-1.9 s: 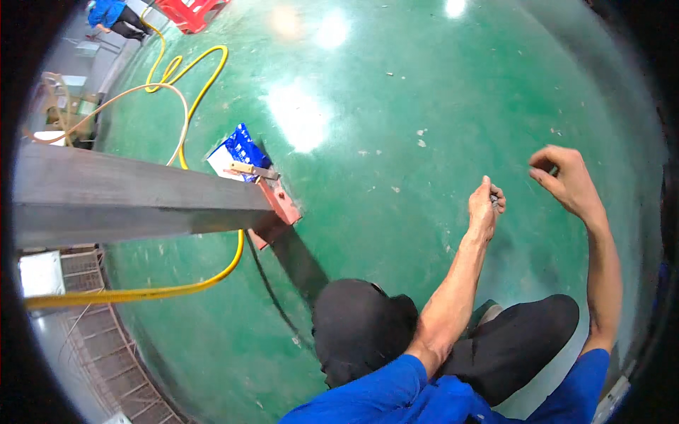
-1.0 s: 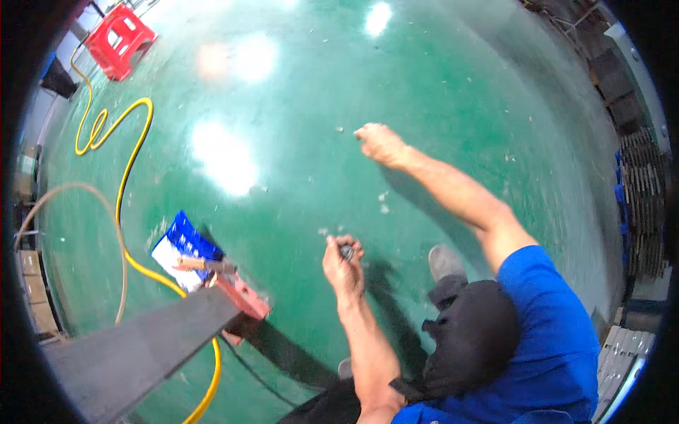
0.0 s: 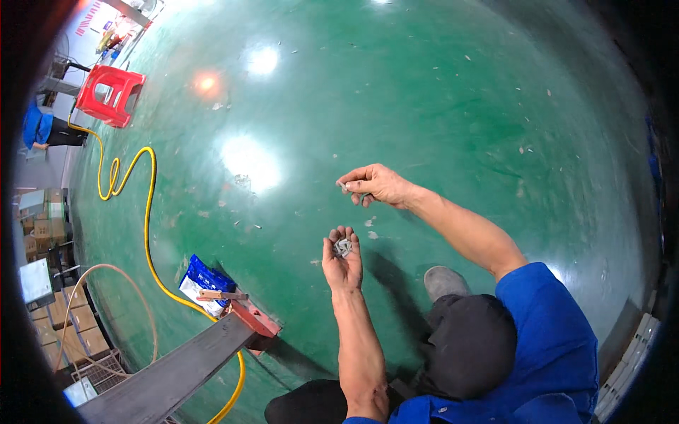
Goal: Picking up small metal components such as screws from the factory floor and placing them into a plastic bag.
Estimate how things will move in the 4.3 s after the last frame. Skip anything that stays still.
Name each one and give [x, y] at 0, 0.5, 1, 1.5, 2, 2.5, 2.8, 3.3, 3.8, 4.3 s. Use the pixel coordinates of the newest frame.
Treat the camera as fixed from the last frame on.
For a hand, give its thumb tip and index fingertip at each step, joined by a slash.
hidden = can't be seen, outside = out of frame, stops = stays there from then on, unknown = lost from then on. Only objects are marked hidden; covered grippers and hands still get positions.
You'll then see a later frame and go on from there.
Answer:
handful of small metal screws: [342, 247] [351, 238] [358, 246] [375, 243] [377, 247] [388, 236] [400, 230] [419, 195] hidden hidden
left hand: [324, 240]/[334, 234] [335, 227]/[345, 225] [341, 231]/[354, 236] [360, 226]/[372, 234] [361, 230]/[374, 237] [374, 218]/[386, 226] [387, 210]/[398, 219] [405, 182]/[420, 187] [334, 176]/[344, 182] [237, 233]/[231, 228]
right hand: [348, 186]/[340, 185] [367, 226]/[358, 217] [512, 140]/[514, 132] [524, 123]/[523, 121] [527, 128]/[527, 128] [523, 154]/[523, 150] [518, 156]/[517, 152] [431, 203]/[429, 199] [407, 201]/[403, 195] [413, 229]/[413, 226]

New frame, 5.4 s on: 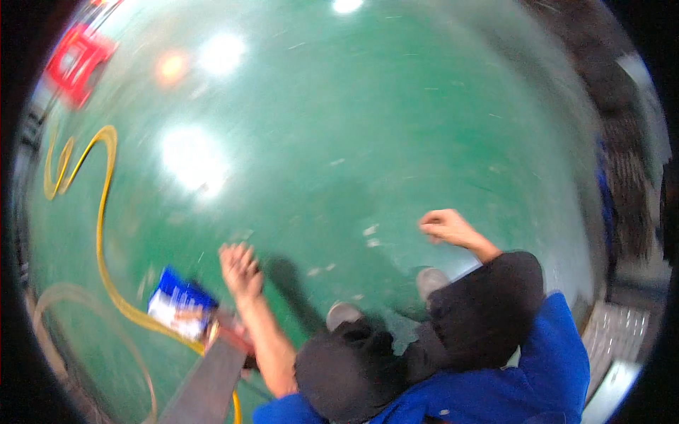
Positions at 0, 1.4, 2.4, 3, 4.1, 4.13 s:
handful of small metal screws: hidden [446, 161] [445, 168] [454, 170] [450, 182] [447, 184]
left hand: [225, 245]/[232, 256] [442, 138]/[448, 156] [438, 146]/[447, 161] [445, 148]/[450, 164] [441, 163]/[448, 178] [441, 162]/[448, 177]
right hand: [427, 228]/[424, 227] [496, 125]/[492, 115] [493, 134]/[493, 131] [514, 169]/[513, 161] [532, 185]/[531, 183] [534, 186]/[532, 184]

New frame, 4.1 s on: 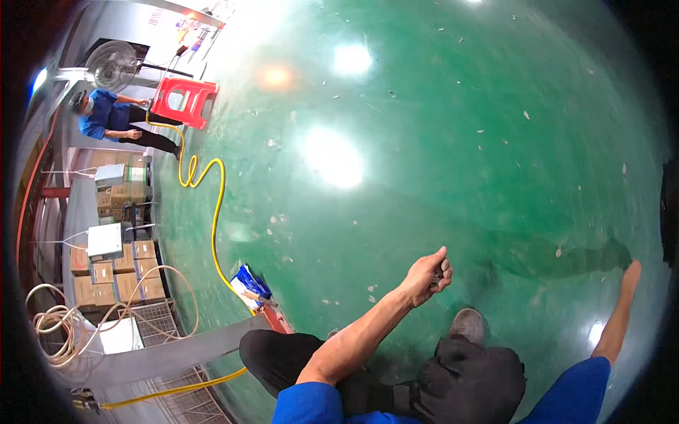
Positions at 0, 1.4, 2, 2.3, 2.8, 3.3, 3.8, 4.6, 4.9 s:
handful of small metal screws: [437, 276] [357, 246] hidden hidden hidden hidden hidden hidden hidden
left hand: [442, 246]/[443, 267] [350, 219]/[359, 239] [332, 233]/[342, 245] [310, 242]/[318, 247] [294, 263]/[291, 267] [290, 271]/[288, 274] [282, 276]/[284, 278] [282, 270]/[281, 269] [261, 249]/[265, 252]
right hand: [634, 262]/[634, 257] [357, 264]/[347, 258] [312, 269]/[307, 266] [318, 267]/[315, 262] [326, 261]/[328, 256] [331, 258]/[336, 253] [308, 266]/[313, 259] [483, 232]/[483, 223] [574, 206]/[576, 198]

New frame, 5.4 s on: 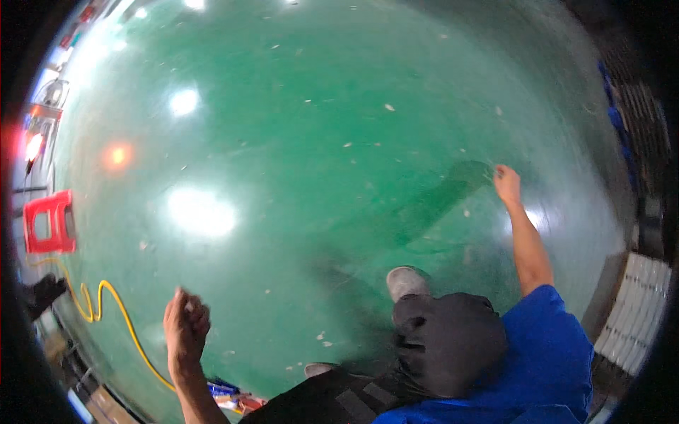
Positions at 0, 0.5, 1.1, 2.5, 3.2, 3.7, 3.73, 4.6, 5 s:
handful of small metal screws: hidden hidden hidden [176, 343] [194, 263] [214, 272] [215, 273] [223, 270] [221, 269]
left hand: [174, 293]/[182, 312] [168, 357]/[185, 379] [198, 383]/[215, 394] [157, 319]/[171, 333] [176, 243]/[188, 258] [197, 253]/[209, 268] [198, 254]/[209, 269] [208, 253]/[219, 266] [207, 252]/[217, 266]
right hand: [492, 173]/[493, 164] [381, 166]/[377, 158] [294, 251]/[294, 245] [244, 136]/[247, 133] [248, 139]/[247, 136] [295, 61]/[293, 61] [300, 59]/[299, 58] [286, 50]/[286, 47] [280, 51]/[280, 51]

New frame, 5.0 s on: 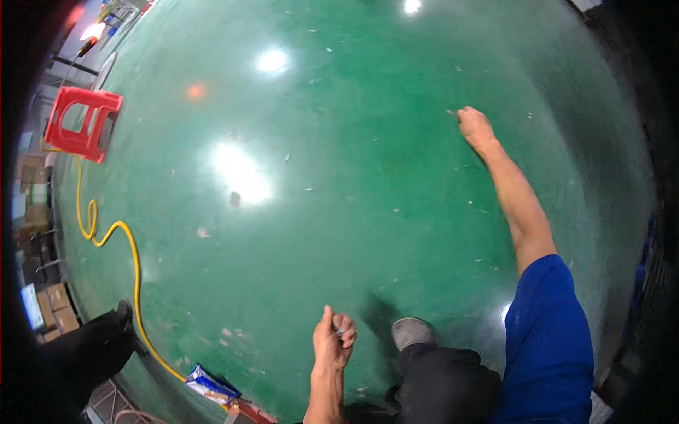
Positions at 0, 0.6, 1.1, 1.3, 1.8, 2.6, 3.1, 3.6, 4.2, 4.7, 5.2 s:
handful of small metal screws: [339, 332] [343, 332] [354, 318] [348, 306] [350, 311] [346, 327] [341, 335] [341, 335] [337, 339] [334, 341] [332, 345]
small silver screw: [309, 189] [309, 189] [309, 189] [309, 189] [309, 189] [309, 189] [308, 203] hidden hidden hidden hidden
left hand: [327, 306]/[335, 326] [328, 305]/[337, 324] [337, 295]/[348, 311] [334, 287]/[347, 297] [336, 288]/[345, 302] [331, 307]/[341, 321] [325, 315]/[336, 329] [325, 318]/[336, 329] [321, 322]/[331, 334] [319, 324]/[329, 336] [316, 329]/[326, 340]
right hand: [466, 119]/[464, 117] [458, 118]/[458, 115] [453, 134]/[454, 127] [399, 210]/[393, 197] [407, 198]/[398, 189] [353, 186]/[348, 186] [320, 206]/[319, 203] [311, 206]/[305, 206] [307, 184]/[300, 183] [307, 190]/[305, 186] [304, 173]/[299, 172]

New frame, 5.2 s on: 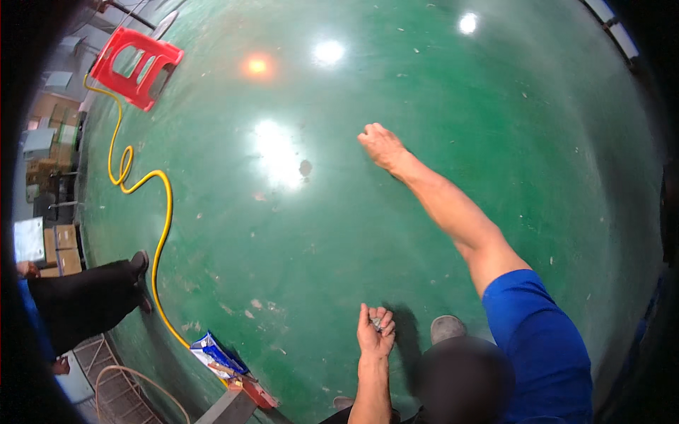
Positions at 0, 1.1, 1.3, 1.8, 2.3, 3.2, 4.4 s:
small silver screw: [280, 351] [280, 351] [280, 351] [280, 351] hidden hidden [229, 349]
left hand: [361, 306]/[371, 317] [356, 292]/[370, 287] [343, 304]/[356, 300] [233, 352]/[241, 374] outside outside [273, 393]/[284, 413]
right hand: [374, 146]/[369, 145] [376, 317]/[366, 312] [364, 334]/[351, 331] [285, 322]/[279, 322] [287, 349]/[286, 347] [288, 348]/[289, 345] [231, 357]/[234, 346]

